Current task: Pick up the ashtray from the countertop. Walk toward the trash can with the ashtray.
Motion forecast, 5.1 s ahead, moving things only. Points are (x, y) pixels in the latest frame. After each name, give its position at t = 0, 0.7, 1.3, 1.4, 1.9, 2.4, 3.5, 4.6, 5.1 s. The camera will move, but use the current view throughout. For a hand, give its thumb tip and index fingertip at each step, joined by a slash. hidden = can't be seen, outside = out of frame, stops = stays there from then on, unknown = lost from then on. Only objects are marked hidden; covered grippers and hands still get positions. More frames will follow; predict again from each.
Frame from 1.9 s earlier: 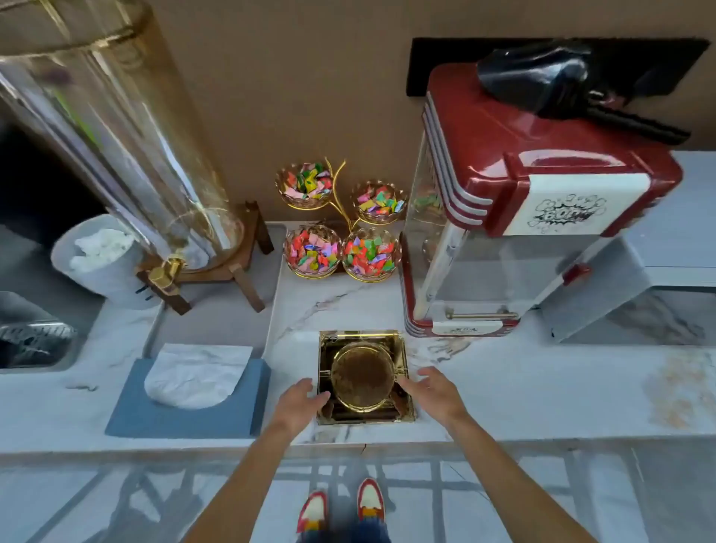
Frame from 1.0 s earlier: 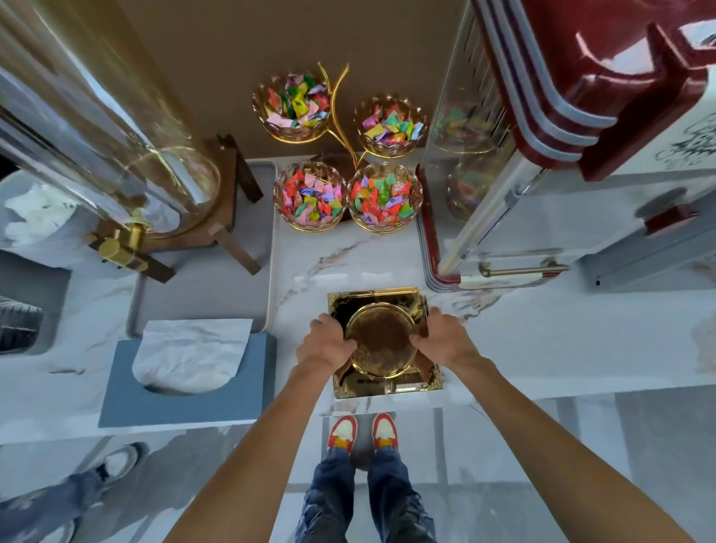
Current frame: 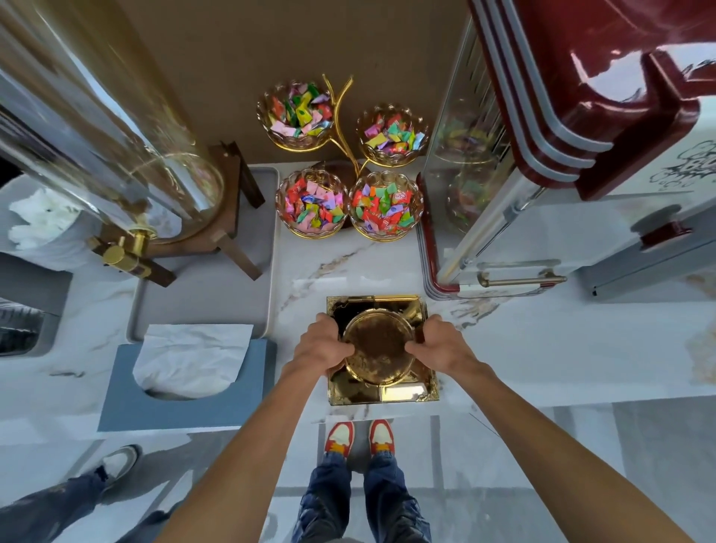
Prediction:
square gold glass ashtray: (380, 348) (404, 376) (540, 497) outside outside hidden hidden hidden outside
left hand: (349, 348)/(331, 327) (372, 370)/(357, 338) (505, 451)/(513, 385) (556, 494)/(570, 427) outside unknown
right hand: (407, 342)/(423, 338) (439, 383)/(460, 345) (595, 541)/(630, 510) outside outside unknown

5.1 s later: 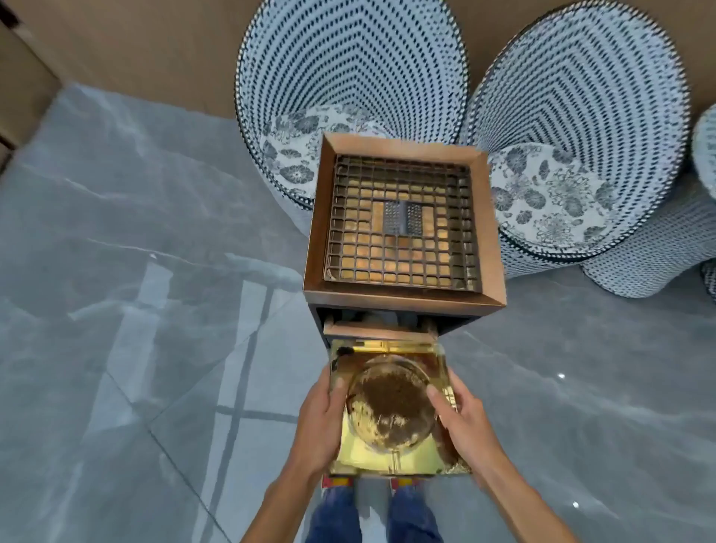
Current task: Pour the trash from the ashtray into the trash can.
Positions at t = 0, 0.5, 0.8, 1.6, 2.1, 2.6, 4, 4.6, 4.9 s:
square gold glass ashtray: (393, 406) (396, 359) (395, 346) stops
left hand: (340, 378)/(338, 359) (350, 334)/(355, 335) (352, 325)/(359, 326) (349, 319)/(355, 320) (348, 314)/(353, 312) (347, 311)/(350, 310) (349, 317)/(351, 316) (351, 322)/(358, 325) (351, 322)/(357, 322)
right hand: (427, 387)/(438, 364) (427, 337)/(423, 339) (425, 330)/(424, 334) (418, 323)/(423, 322) (420, 320)/(424, 321) (419, 319)/(425, 318) (422, 325)/(426, 324) (424, 333)/(422, 334) (424, 333)/(422, 334)

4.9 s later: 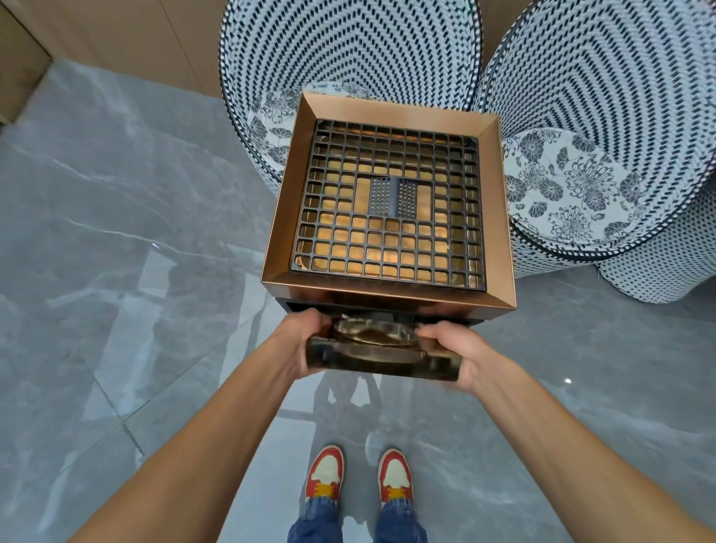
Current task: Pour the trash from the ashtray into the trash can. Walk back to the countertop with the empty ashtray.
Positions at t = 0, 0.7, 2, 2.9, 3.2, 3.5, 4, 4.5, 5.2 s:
square gold glass ashtray: (379, 345) (378, 348) (378, 436) hidden hidden hidden hidden hidden hidden
left hand: (330, 321)/(338, 322) (325, 319)/(330, 322) (326, 433)/(305, 389) unknown
right hand: (416, 337)/(413, 339) (414, 330)/(418, 331) (421, 429)/(438, 371) unknown

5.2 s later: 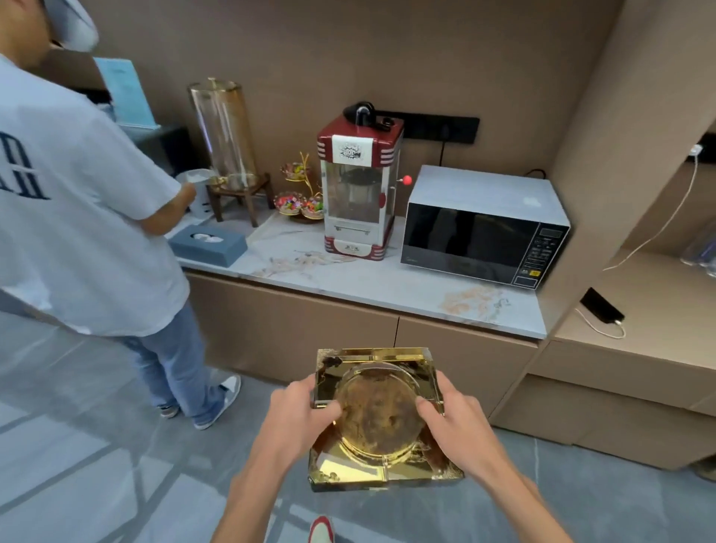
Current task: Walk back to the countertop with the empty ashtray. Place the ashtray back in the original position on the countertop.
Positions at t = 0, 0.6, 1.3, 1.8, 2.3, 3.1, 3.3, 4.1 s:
square gold glass ashtray: (379, 416) (317, 286) (290, 242) (280, 239) (283, 246) (285, 252) stops
left hand: (335, 402)/(337, 400) (287, 276)/(288, 278) (272, 236)/(271, 235) (267, 234)/(266, 232) (271, 239)/(267, 239) (273, 244)/(270, 244) stops
right hand: (418, 395)/(429, 368) (343, 275)/(349, 267) (307, 234)/(317, 231) (297, 234)/(305, 235) (298, 242)/(307, 243) (300, 251)/(308, 250) stops

